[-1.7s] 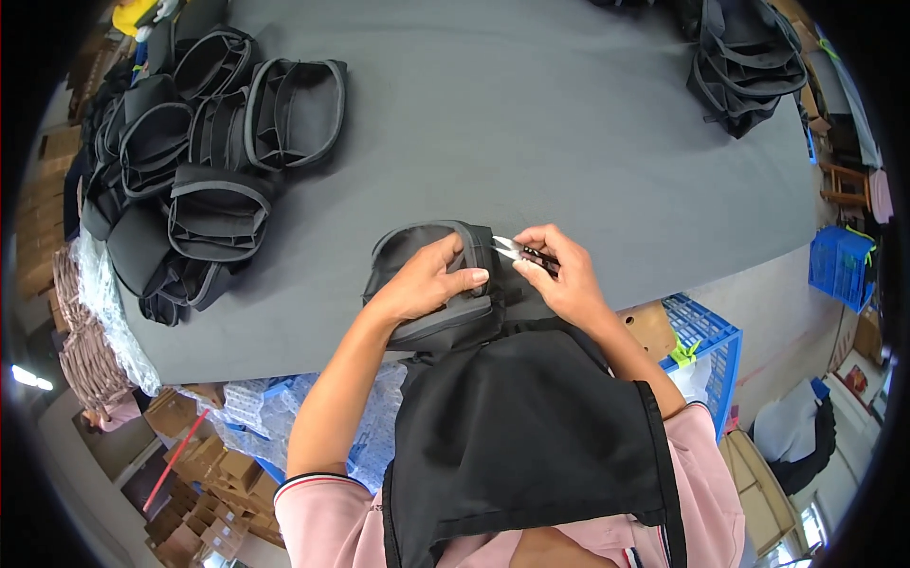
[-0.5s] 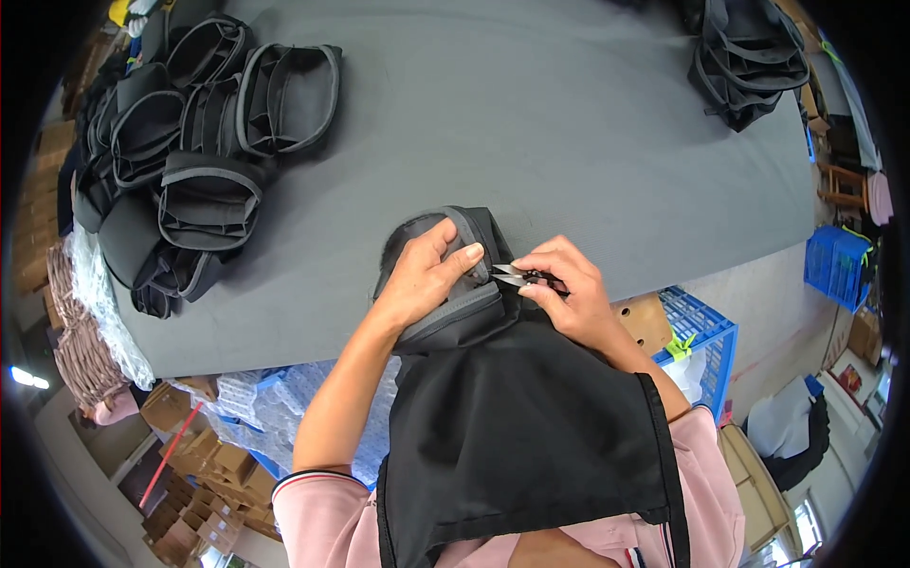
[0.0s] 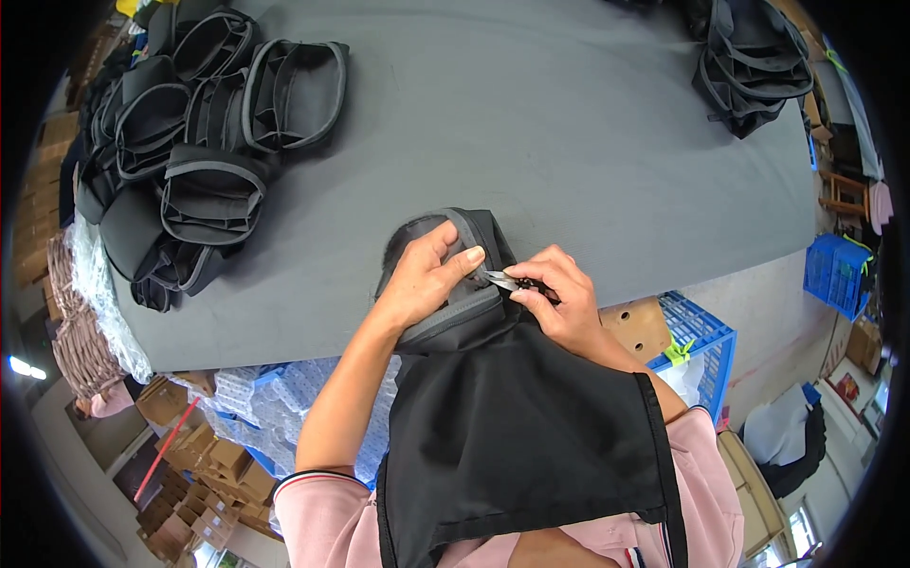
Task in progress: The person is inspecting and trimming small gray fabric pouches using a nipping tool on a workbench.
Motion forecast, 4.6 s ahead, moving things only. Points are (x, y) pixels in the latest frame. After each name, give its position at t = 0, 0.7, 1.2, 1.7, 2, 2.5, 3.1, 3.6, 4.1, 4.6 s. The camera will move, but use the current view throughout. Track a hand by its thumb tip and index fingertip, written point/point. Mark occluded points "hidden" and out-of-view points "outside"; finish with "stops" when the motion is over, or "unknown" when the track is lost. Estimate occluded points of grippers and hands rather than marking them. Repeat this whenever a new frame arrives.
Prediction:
black thread snips with orange loop: (520, 283) (519, 278) (533, 287) (615, 214) (680, 116) (809, 77) (627, 204) (547, 206) (522, 217) (526, 207)
gray fabric pouch: (446, 280) (450, 273) (464, 269) (181, 177) (124, 200) (127, 209) stops
gray fabric pouch: (758, 53) (758, 53) (758, 53) (758, 53) (758, 53) (738, 48) (524, 124) (441, 219) (410, 226) (401, 213)
left hand: (480, 250)/(479, 244) (481, 241)/(482, 236) (481, 235)/(502, 234) (165, 203)/(165, 194) (145, 205)/(125, 191) (151, 149)/(141, 135) (433, 83)/(510, 103) (451, 288)/(464, 244) (475, 238)/(451, 243) (465, 228)/(445, 215)
right hand: (514, 291)/(513, 273) (522, 280)/(521, 266) (544, 292)/(537, 278) (580, 213)/(569, 209) (671, 98)/(659, 105) (789, 63)/(795, 73) (615, 182)/(637, 179) (519, 210)/(527, 211) (490, 221)/(493, 222) (489, 215)/(484, 208)

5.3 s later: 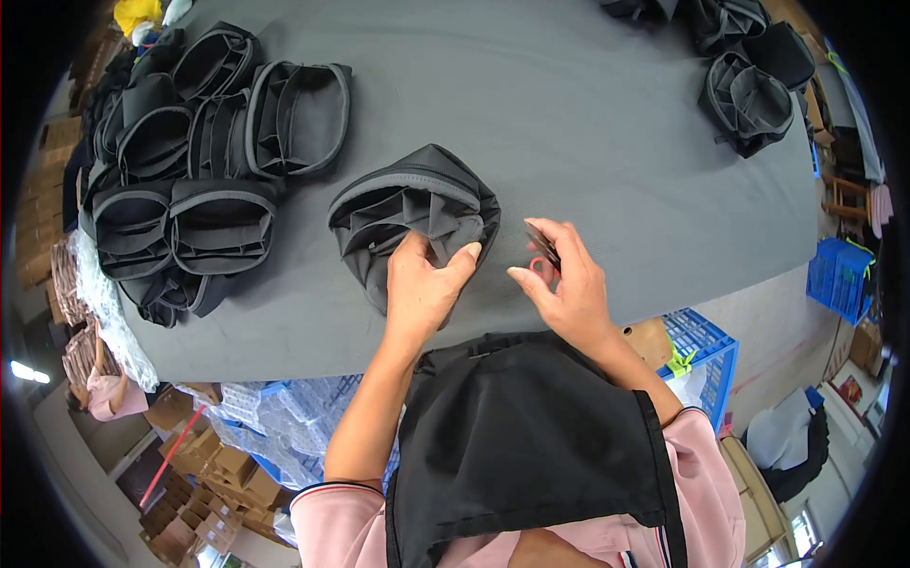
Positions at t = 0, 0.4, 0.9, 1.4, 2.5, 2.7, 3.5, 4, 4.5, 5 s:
black thread snips with orange loop: (545, 247) (514, 252) (513, 249) (519, 250) (509, 245) (535, 249) (550, 231) (520, 277) (519, 284) (516, 262)
gray fabric pouch: (414, 227) (415, 230) (419, 232) (422, 231) (423, 226) (424, 224) (434, 222) (433, 229) (434, 232) (430, 248)
left hand: (472, 249)/(455, 234) (473, 250)/(458, 232) (481, 254)/(462, 236) (484, 257)/(465, 241) (483, 248)/(465, 241) (485, 245)/(468, 237) (484, 222)/(479, 233) (490, 232)/(480, 249) (493, 241)/(476, 254) (477, 299)/(450, 265)
right hand: (514, 270)/(528, 235) (512, 261)/(512, 235) (525, 262)/(519, 237) (532, 260)/(526, 239) (522, 259)/(520, 233) (520, 260)/(520, 236) (535, 224)/(538, 219) (518, 285)/(527, 265) (527, 292)/(529, 272) (500, 265)/(495, 251)

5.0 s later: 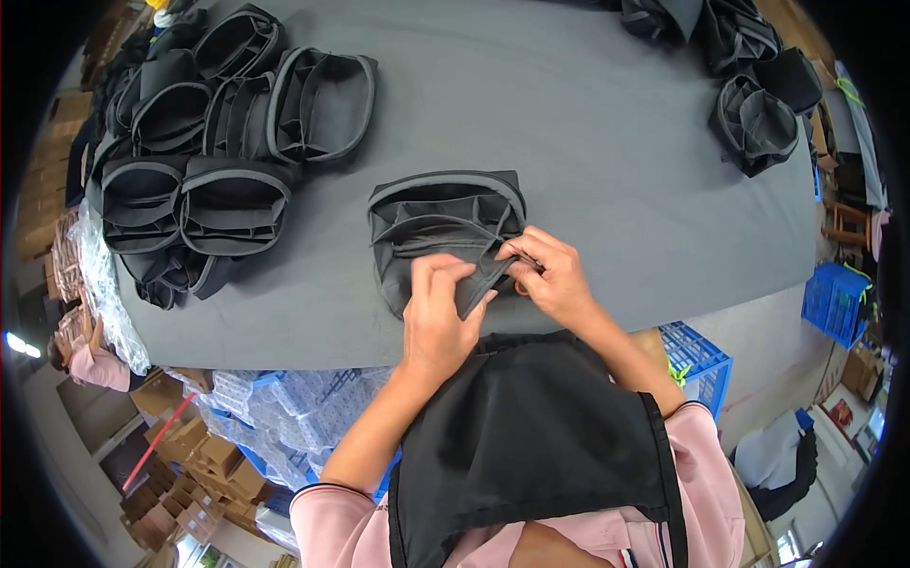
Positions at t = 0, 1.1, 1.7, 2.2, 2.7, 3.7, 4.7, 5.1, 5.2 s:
black thread snips with orange loop: (529, 261) (548, 291) (548, 303) (539, 295) (539, 267) (540, 273) (515, 236) (516, 250) (513, 247)
gray fabric pouch: (446, 241) (471, 255) (461, 287) (463, 289) (464, 250) (448, 270) (429, 265) stops
left hand: (489, 295)/(467, 259) (527, 309)/(520, 286) (490, 298)/(504, 298) (501, 302)/(511, 301) (418, 192)/(457, 191) (502, 240)/(483, 248) (479, 271)/(456, 265) (480, 256)/(458, 260) (479, 248)/(457, 256)
right hand: (513, 263)/(509, 249) (558, 301)/(560, 282) (543, 310)/(542, 288) (539, 304)/(543, 285) (512, 274)/(532, 247) (530, 279)/(531, 265) (493, 252)/(502, 254) (494, 263)/(503, 261) (494, 262)/(501, 260)

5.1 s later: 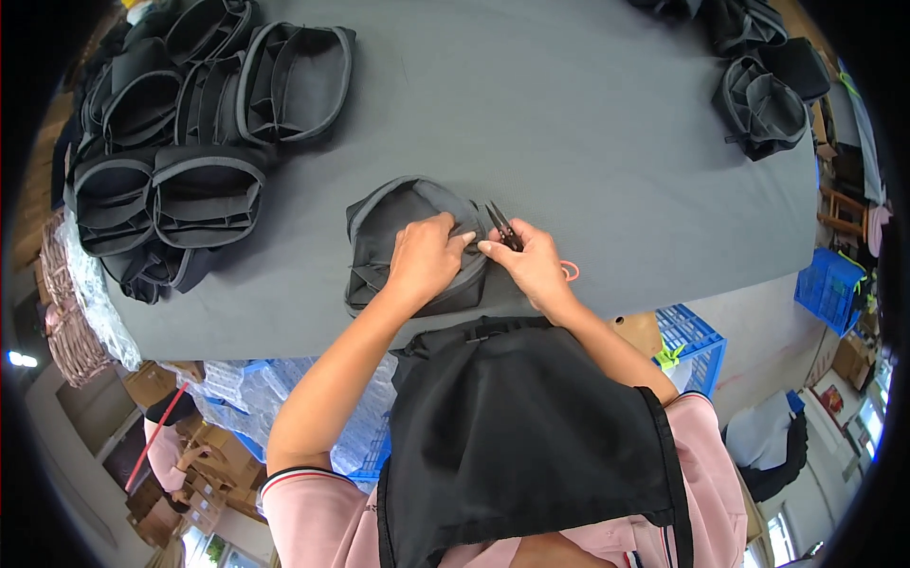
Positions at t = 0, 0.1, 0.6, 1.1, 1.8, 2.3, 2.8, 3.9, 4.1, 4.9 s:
black thread snips with orange loop: (506, 230) (503, 227) (507, 242) (501, 236) (488, 216) (530, 204) (531, 251) (530, 300) (529, 303) (597, 313)
gray fabric pouch: (415, 247) (417, 248) (422, 248) (423, 248) (426, 260) (430, 261) (453, 280) (451, 285) (452, 287) (501, 272)
left hand: (468, 237)/(444, 242) (466, 229)/(443, 237) (468, 223)/(453, 226) (469, 223)/(455, 223) (478, 258)/(468, 249) (496, 261)/(477, 242) (505, 281)/(496, 260) (483, 259)/(459, 268) (485, 258)/(466, 264) (462, 284)/(489, 267)
right hand: (483, 244)/(492, 242) (482, 243)/(490, 241) (507, 250)/(509, 227) (520, 244)/(509, 230) (466, 237)/(483, 213) (510, 215)/(522, 192) (529, 261)/(530, 239) (527, 311)/(530, 290) (528, 305)/(531, 290) (575, 305)/(575, 288)

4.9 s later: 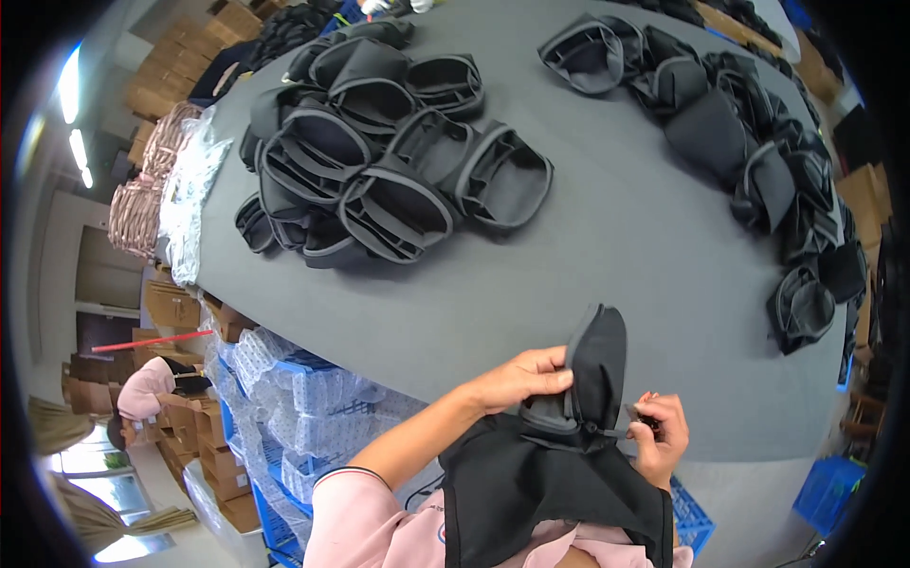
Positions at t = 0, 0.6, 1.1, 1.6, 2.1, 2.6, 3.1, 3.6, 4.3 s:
black thread snips with orange loop: (643, 423) (715, 363) (753, 147) (655, 305) (695, 327) (626, 376) (618, 361) stops
gray fabric pouch: (580, 383) (489, 91) stops
gray fabric pouch: hidden hidden (739, 109) (654, 244) (596, 326) (566, 313) (538, 328) (539, 314) (542, 315)
left hand: (575, 368)/(590, 367) (391, 154)/(383, 114) (418, 164)/(407, 137) (600, 225)/(615, 199) (601, 355)/(608, 346) (605, 337)/(595, 330) (580, 367)/(560, 354) (585, 348)/(572, 338) (586, 351)/(572, 339)
right hand: (630, 415)/(635, 402) (706, 348)/(698, 345) (743, 147)/(744, 144) (667, 301)/(666, 296) (674, 328)/(672, 322) (592, 370)/(598, 358) (594, 360)/(593, 360) (609, 369)/(613, 356) (609, 366)/(616, 350)

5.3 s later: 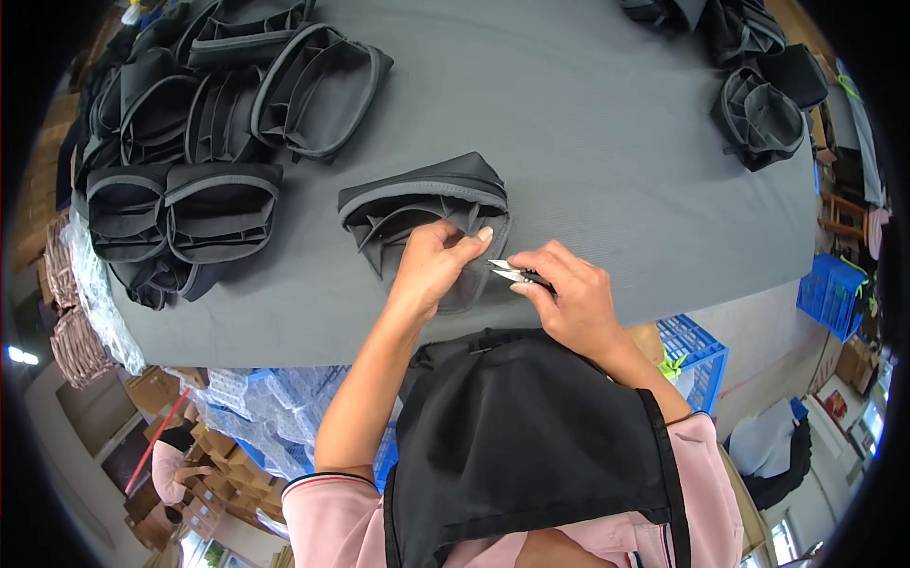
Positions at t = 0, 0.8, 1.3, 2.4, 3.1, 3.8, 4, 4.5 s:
black thread snips with orange loop: (522, 275) (515, 252) hidden hidden hidden (535, 313) (528, 313) (547, 324)
gray fabric pouch: (425, 230) (432, 220) (446, 215) hidden (469, 307) (448, 312) stops
left hand: (487, 230)/(474, 251) (481, 289)/(457, 236) (442, 267)/(438, 254) (502, 238)/(501, 235) (486, 310)/(490, 313) (482, 326)/(492, 319) (487, 321)/(497, 323) (481, 318)/(473, 338)
right hand: (522, 284)/(520, 262) (486, 255)/(485, 241) (458, 267)/(467, 258) (444, 321)/(465, 300) (529, 281)/(523, 281) (529, 325)/(524, 301) (533, 321)/(527, 301) (544, 330)/(542, 313)

